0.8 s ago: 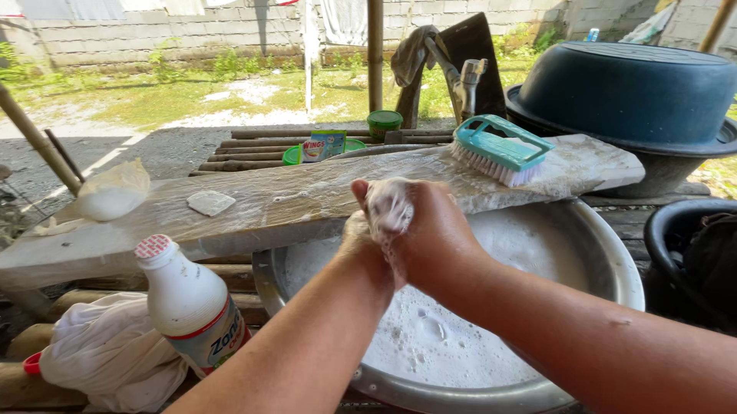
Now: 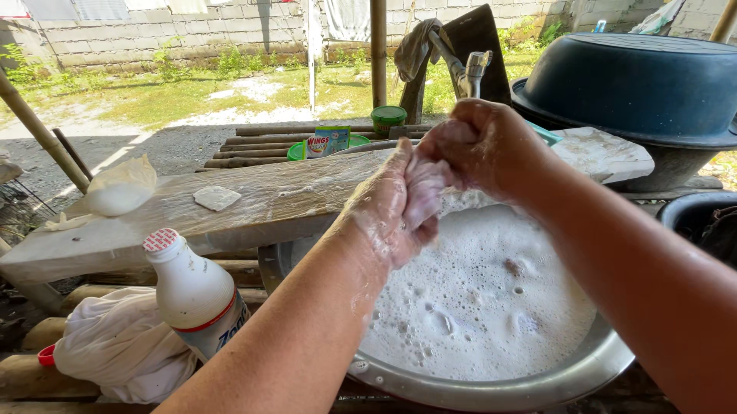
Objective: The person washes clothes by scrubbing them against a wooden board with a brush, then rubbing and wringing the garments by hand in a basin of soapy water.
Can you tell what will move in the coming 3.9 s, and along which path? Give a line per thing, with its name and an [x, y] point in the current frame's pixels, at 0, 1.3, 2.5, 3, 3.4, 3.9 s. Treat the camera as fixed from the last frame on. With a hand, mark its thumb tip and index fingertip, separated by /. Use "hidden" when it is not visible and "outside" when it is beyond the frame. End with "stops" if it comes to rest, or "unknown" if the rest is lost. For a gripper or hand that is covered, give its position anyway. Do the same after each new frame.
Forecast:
small pale pink soapy garment: [428, 184] hidden hidden [424, 279] [432, 255] [443, 282]
left hand: [392, 139]/[435, 166] [430, 185]/[441, 210] [441, 189]/[487, 241] [427, 239]/[430, 246] [421, 204]/[437, 221] [433, 197]/[446, 224]
right hand: [427, 136]/[429, 136] [382, 186]/[405, 217] [375, 208]/[402, 245] [468, 263]/[465, 265] [414, 204]/[416, 233] [405, 191]/[412, 206]

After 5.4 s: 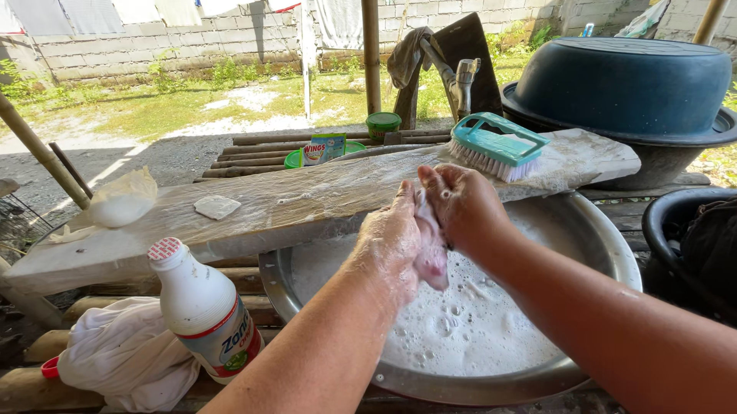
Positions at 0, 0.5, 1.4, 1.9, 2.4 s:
small pale pink soapy garment: [430, 244] [425, 239] [417, 232] [408, 210] hidden
left hand: [406, 182]/[435, 194] [415, 185]/[431, 205] [381, 191]/[422, 200] [391, 176]/[408, 194] [412, 195]/[434, 218]
right hand: [421, 169]/[413, 186] [386, 206]/[390, 215] [403, 194]/[410, 205] [414, 189]/[422, 196] [397, 210]/[388, 215]

